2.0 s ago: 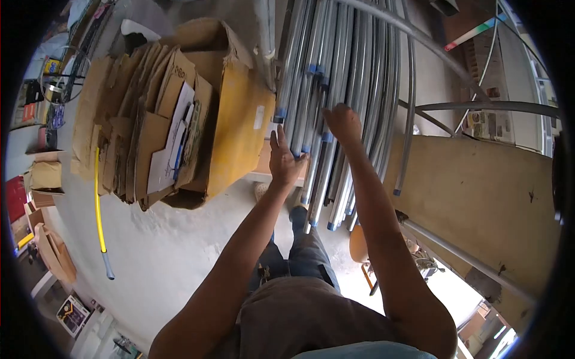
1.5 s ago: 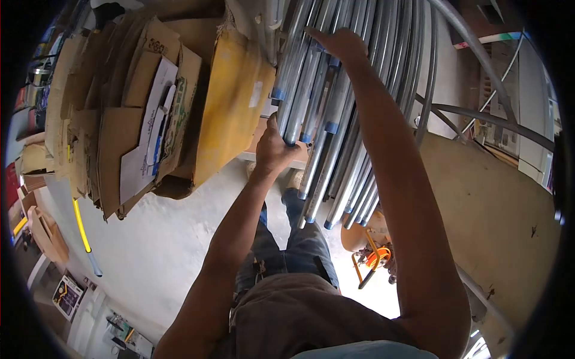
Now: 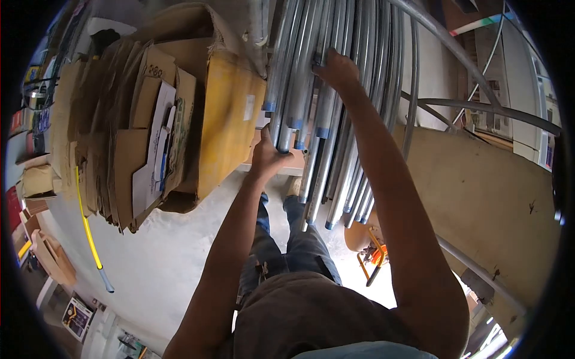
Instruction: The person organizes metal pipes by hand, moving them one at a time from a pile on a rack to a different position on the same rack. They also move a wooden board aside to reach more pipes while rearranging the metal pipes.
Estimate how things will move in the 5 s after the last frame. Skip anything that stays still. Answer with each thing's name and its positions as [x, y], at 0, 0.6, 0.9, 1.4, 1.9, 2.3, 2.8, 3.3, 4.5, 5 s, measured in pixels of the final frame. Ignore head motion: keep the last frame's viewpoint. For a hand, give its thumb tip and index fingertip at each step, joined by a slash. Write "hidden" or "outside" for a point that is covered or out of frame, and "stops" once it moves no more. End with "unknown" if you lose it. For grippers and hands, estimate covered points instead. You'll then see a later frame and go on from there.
blue-capped steel pipe: [296, 76] [296, 76] [302, 41] [307, 27] [312, 35] [324, 48] [318, 82] [304, 79] [302, 48] [296, 85]
thick blue-capped steel pipe: [330, 85] [330, 85] [330, 85] [330, 85] [330, 85] [335, 35] [336, 67] [313, 68] stops
left hand: [289, 153]/[271, 124] [289, 154]/[272, 124] [292, 148]/[271, 124] [292, 154]/[271, 124] [285, 135]/[296, 141] [295, 137]/[305, 144] [280, 125]/[294, 130] [248, 128]/[273, 125] [293, 106]/[263, 90] [290, 102]/[277, 100]
right hand: [316, 70]/[329, 59] [326, 64]/[336, 45] [313, 44]/[337, 47] [319, 48]/[331, 58] [325, 50]/[330, 60] [325, 118]/[334, 123] [325, 121]/[335, 137] [292, 157]/[301, 157] [319, 143]/[308, 136] [325, 147]/[309, 130]

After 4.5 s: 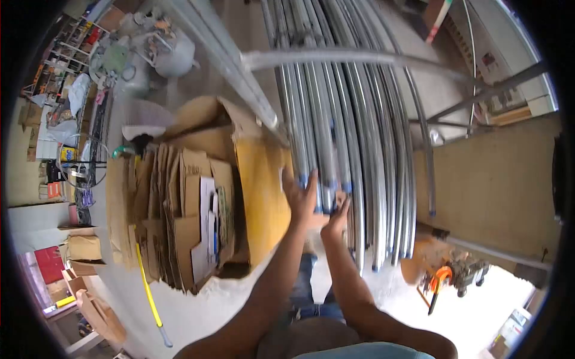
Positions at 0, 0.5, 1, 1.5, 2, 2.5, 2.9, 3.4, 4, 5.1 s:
blue-capped steel pipe: [309, 117] [313, 153] [314, 135] [325, 110] [313, 78] [304, 75] [306, 83] [308, 85] hidden hidden
thick blue-capped steel pipe: [320, 103] [320, 103] [320, 103] [329, 111] [321, 79] [312, 75] [313, 83] [321, 86] [324, 104] hidden
left hand: [314, 173]/[287, 164] [312, 169]/[302, 169] [307, 166]/[300, 165] [341, 165]/[328, 140] [325, 164]/[310, 141] [322, 153]/[308, 146] [329, 153]/[320, 161] [341, 161]/[327, 172] [343, 174]/[323, 178] [350, 184]/[352, 163]
right hand: [348, 197]/[339, 193] [353, 199]/[337, 187] [354, 187]/[345, 173] [348, 188]/[343, 187] [360, 173]/[349, 172] [349, 175]/[344, 177] [333, 169]/[340, 180] [343, 175]/[349, 183] [358, 206]/[360, 211] [375, 262]/[386, 255]

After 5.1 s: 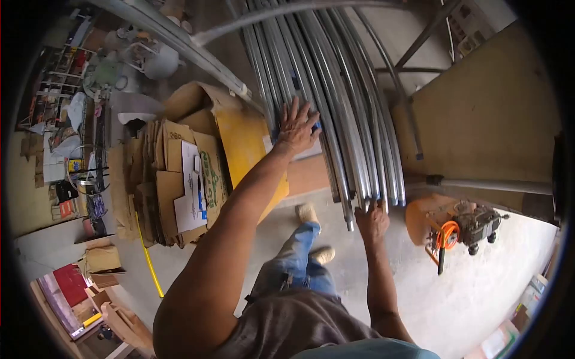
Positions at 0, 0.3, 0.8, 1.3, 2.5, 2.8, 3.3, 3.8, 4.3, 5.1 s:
long galvanized steel pipe: [341, 112] [335, 98] [347, 176] [302, 159] [290, 94] [290, 94] [290, 94] hidden hidden hidden
long galvanized steel pipe: hidden hidden [326, 129] [326, 129] [326, 129] [326, 129] [319, 112] [340, 169] [358, 217] [323, 178]
left hand: [319, 131]/[317, 112] [341, 131]/[324, 111] [363, 199]/[357, 210] [317, 176]/[313, 181] [284, 107]/[272, 109] [284, 103]/[257, 94] [288, 102]/[256, 94] [313, 105]/[340, 119] [328, 125]/[347, 136] [328, 152]/[326, 156]
right hand: [361, 210]/[372, 201] [357, 218]/[365, 210] [352, 324]/[358, 321] [324, 306]/[332, 306] [326, 222]/[334, 219] [337, 206]/[352, 203] [338, 212]/[348, 212] [353, 287]/[350, 282] [353, 335]/[358, 331] [343, 314]/[348, 313]

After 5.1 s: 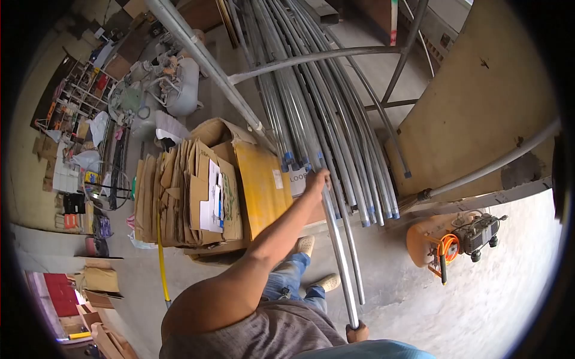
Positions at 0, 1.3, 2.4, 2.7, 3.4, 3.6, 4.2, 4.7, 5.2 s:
long galvanized steel pipe: [322, 180] [297, 138] [274, 112] [269, 118] [281, 115] [280, 115] [278, 117] [278, 117] hidden
left hand: [327, 171]/[326, 175] [309, 142]/[307, 148] [273, 167]/[275, 171] [287, 180]/[279, 179] [258, 173]/[258, 173] [270, 206]/[270, 208] [267, 175]/[263, 178] [281, 145]/[287, 151] [276, 135]/[272, 139]
right hand: [349, 326]/[354, 326] [324, 251]/[329, 247] [286, 190]/[291, 192] [283, 209]/[288, 211] [274, 148]/[287, 148] [265, 131]/[279, 133] [297, 159]/[302, 159] [294, 151]/[304, 146] [286, 154]/[297, 146]

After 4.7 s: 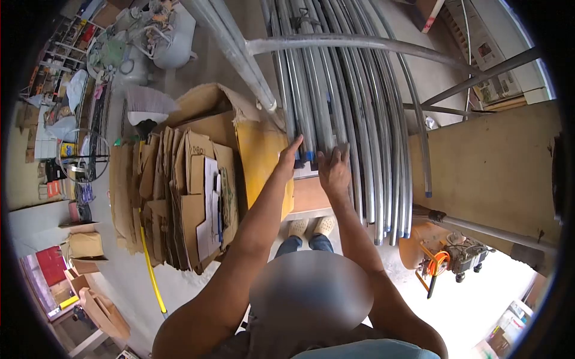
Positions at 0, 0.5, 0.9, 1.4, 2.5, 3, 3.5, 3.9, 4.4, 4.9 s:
long galvanized steel pipe: hidden hidden hidden [403, 113] [383, 145] [375, 180] [348, 167] [309, 78] [319, 114] [319, 114]
slim steel pipe: hidden hidden hidden hidden hidden hidden hidden hidden [367, 167] [356, 175]
left hand: [300, 136]/[304, 141] [298, 126]/[288, 125] [323, 127]/[284, 110] [324, 126]/[286, 114] [378, 155]/[368, 146] [391, 256]/[383, 262] [360, 158]/[359, 163] [332, 135]/[329, 141] [315, 130]/[304, 126] [320, 114]/[305, 104]
right hand: [320, 155]/[333, 148] [308, 154]/[322, 142] [323, 162]/[326, 152] [405, 177]/[418, 170] [363, 307]/[370, 300] [348, 329]/[354, 324] [340, 320]/[346, 317] [309, 183]/[318, 180] [323, 196]/[331, 188] [354, 257]/[358, 254]

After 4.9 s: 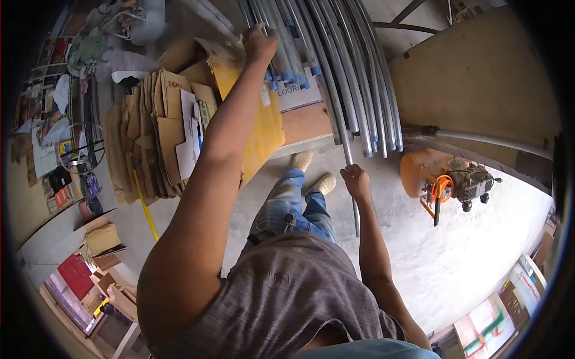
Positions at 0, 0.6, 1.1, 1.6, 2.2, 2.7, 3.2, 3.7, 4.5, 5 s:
slim steel pipe: [329, 85] [335, 105] [333, 96] [335, 94] [355, 115] [353, 119] [331, 86] [348, 116] [352, 134] hidden
thick blue-capped steel pipe: [322, 81] [322, 81] [322, 81] [322, 81] [322, 81] [329, 81] [322, 39] [330, 87] [356, 127] hidden
left hand: [279, 33]/[265, 28] [291, 56]/[280, 40] [324, 55]/[310, 36] [322, 69]/[317, 53] [324, 117]/[315, 104] [334, 95]/[352, 110] [333, 90]/[339, 118] [362, 166]/[356, 170] [357, 98]/[356, 105] unknown
right hand: [344, 170]/[348, 168] [348, 193]/[357, 190] [350, 204]/[355, 210] [353, 205]/[358, 211] [365, 205]/[372, 213] [364, 211]/[370, 220] [347, 202]/[352, 206] [368, 206]/[365, 211] [365, 284]/[370, 273] unknown

